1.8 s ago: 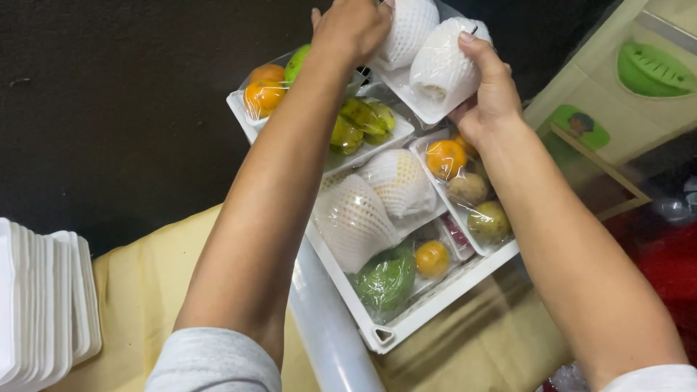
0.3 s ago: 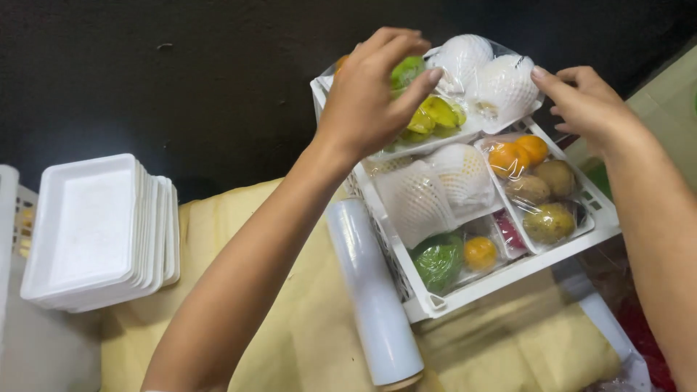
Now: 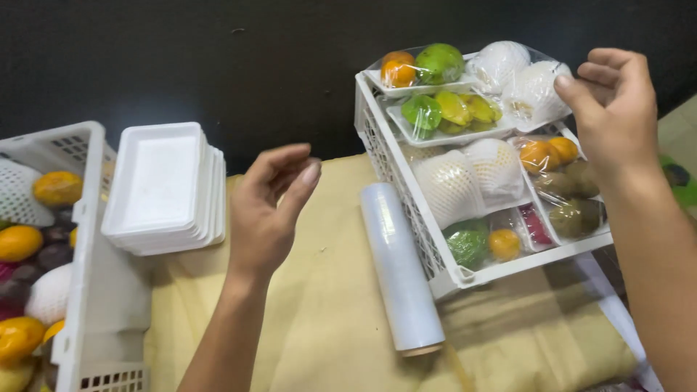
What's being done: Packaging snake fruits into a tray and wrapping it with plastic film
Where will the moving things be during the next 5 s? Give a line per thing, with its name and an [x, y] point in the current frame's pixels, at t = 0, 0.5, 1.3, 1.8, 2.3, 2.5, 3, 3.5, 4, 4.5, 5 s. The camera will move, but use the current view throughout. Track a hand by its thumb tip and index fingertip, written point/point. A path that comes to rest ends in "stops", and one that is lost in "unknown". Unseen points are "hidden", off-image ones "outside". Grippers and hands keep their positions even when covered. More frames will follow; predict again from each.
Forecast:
white foam tray: [155, 177] [155, 177] [160, 177] [164, 173] [266, 229] [293, 284] [291, 328] [279, 339] [281, 332] [281, 331] [257, 342]
left hand: [316, 176]/[311, 155] [148, 279]/[147, 274] [115, 250]/[96, 245] [120, 252]/[93, 245] [145, 288]/[151, 265] [202, 295]/[207, 274] [211, 316]/[218, 299] [206, 334]/[202, 307] [217, 326]/[219, 311] [218, 327]/[219, 316] [203, 359]/[195, 330]
right hand: [560, 83]/[590, 62] [279, 200]/[284, 166] [185, 135]/[195, 120] [179, 135]/[179, 128] [239, 174]/[229, 158] [248, 237]/[233, 228] [243, 297]/[238, 293] [302, 346]/[303, 302] [323, 322]/[333, 284] [335, 320]/[331, 288] [296, 360]/[316, 300]

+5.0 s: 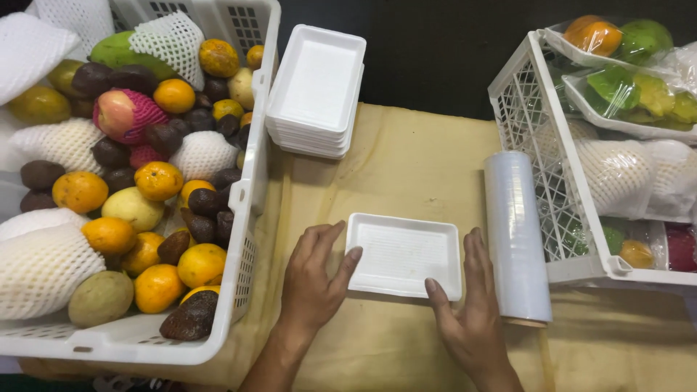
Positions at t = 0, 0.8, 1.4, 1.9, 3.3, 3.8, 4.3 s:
small pointed snake fruit: [174, 246] [174, 246] [167, 249] [146, 214] [375, 230] stops
left hand: [354, 252]/[343, 225] [151, 269]/[158, 229] [148, 261]/[155, 255] [132, 243]/[149, 197] [364, 239]/[367, 229] [364, 258]/[363, 240] [217, 371]/[197, 372]
right hand: [435, 284]/[471, 236] [172, 250]/[153, 228] [179, 223]/[184, 237] [173, 212]/[165, 217] [393, 245]/[388, 229] [393, 240]/[392, 223] [224, 301]/[219, 267]

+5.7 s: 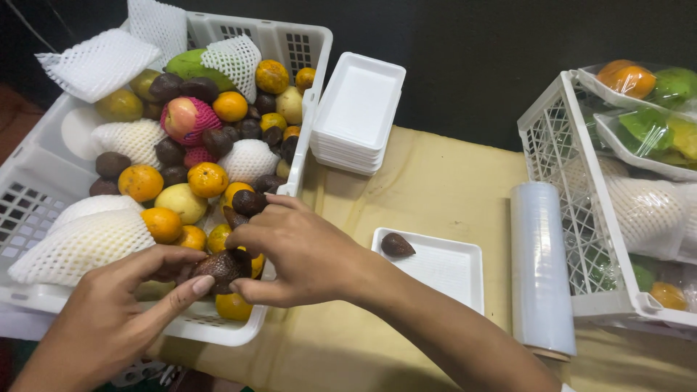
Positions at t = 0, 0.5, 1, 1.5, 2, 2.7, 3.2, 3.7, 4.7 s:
large scaly snake fruit: [221, 269] [407, 287] [411, 270] [406, 266] [402, 267] hidden hidden hidden hidden
dark tapered snake fruit: [247, 203] [247, 203] [247, 203] [247, 203] [247, 203] [248, 201] [243, 201] [234, 191] [430, 278]
left hand: [209, 293]/[209, 268] [386, 314]/[384, 283] [398, 276]/[398, 260] [391, 275]/[394, 262] [387, 323]/[390, 294] [225, 213]/[219, 193] [246, 213]/[246, 192] [231, 204]/[231, 186] [424, 289]/[428, 261]
right hand: [243, 290]/[239, 258] [413, 306]/[419, 258] [413, 286]/[423, 261] [408, 283]/[419, 262] [407, 283]/[418, 256] [256, 197]/[257, 184] [264, 190]/[263, 185] [256, 190]/[254, 181] [451, 295]/[448, 268]

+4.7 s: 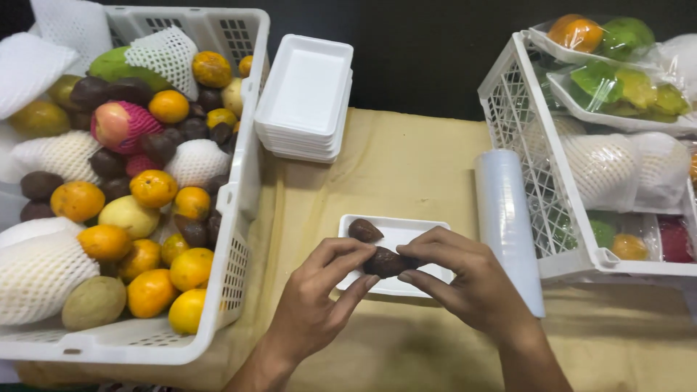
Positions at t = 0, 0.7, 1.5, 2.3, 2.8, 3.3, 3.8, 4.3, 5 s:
dark tapered snake fruit: [389, 261] [393, 244] [392, 237] stops
elongated reddish snake fruit: [192, 231] [192, 231] [192, 231] [192, 231] [171, 223] [148, 214] [119, 206] [313, 220] [408, 268]
left hand: [371, 277]/[372, 248] [386, 237]/[397, 234] [384, 271]/[381, 243] [149, 233]/[153, 222] [150, 240]/[172, 231] [148, 231]/[163, 222] [117, 193]/[105, 181] [267, 275]/[263, 246] [400, 288]/[395, 272]
right hand: [402, 278]/[396, 252] [386, 259]/[396, 233] [397, 254]/[403, 219] [173, 230]/[174, 216] [196, 228]/[189, 214] [195, 232]/[185, 217] [130, 219]/[120, 188] [317, 244]/[307, 198] [420, 267]/[416, 250]

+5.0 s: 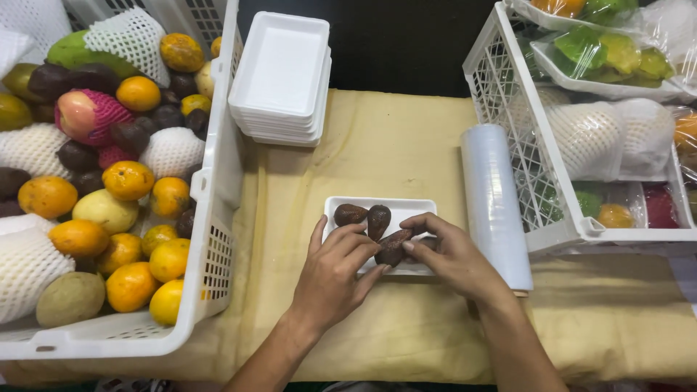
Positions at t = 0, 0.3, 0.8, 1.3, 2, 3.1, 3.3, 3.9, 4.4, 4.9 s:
round dark snake fruit: [193, 174] [193, 174] [193, 174] [193, 174] [181, 196] [158, 178] [135, 146] [336, 231] [423, 216] [417, 219]
left hand: [385, 267]/[379, 252] [382, 265]/[379, 253] [380, 265]/[376, 252] [323, 384]/[332, 370] [158, 246]/[161, 231] [142, 181]/[152, 166] [110, 163]/[109, 129] [320, 282]/[312, 209] [398, 252]/[401, 215] [398, 248]/[405, 218]
right hand: [405, 246]/[401, 229] [399, 244]/[395, 225] [400, 244]/[393, 221] [348, 224]/[337, 198] [173, 202]/[178, 191] [166, 187]/[162, 167] [138, 171]/[119, 127] [336, 254]/[325, 194] [422, 234]/[427, 195] [421, 237]/[421, 199]

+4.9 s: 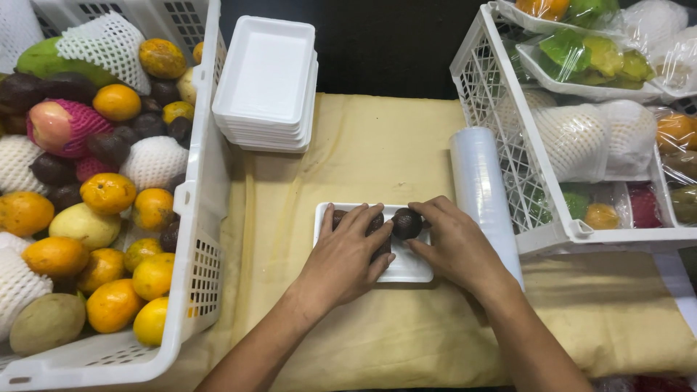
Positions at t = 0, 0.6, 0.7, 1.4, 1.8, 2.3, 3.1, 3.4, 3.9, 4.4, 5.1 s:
round brown snake fruit: [108, 148] [108, 148] [108, 148] [102, 147] [109, 145] [75, 135] [421, 267] [416, 261] stops
left hand: [387, 256]/[394, 224] [327, 371]/[344, 309] outside/[285, 335] [91, 166]/[87, 153] [85, 159]/[83, 139] [49, 175]/[27, 116] [389, 268]/[400, 247] [395, 262]/[404, 235] [372, 266]/[369, 228] [485, 320]/[464, 268] [493, 281]/[474, 253]
right hand: [410, 244]/[410, 205] [388, 232]/[381, 186] [352, 226]/[344, 179] [80, 152]/[75, 130] [114, 161]/[110, 139] [67, 172]/[46, 119] [424, 288]/[422, 252] [422, 283]/[413, 250] [435, 280]/[437, 248] [523, 281]/[523, 267] [554, 308]/[535, 267]

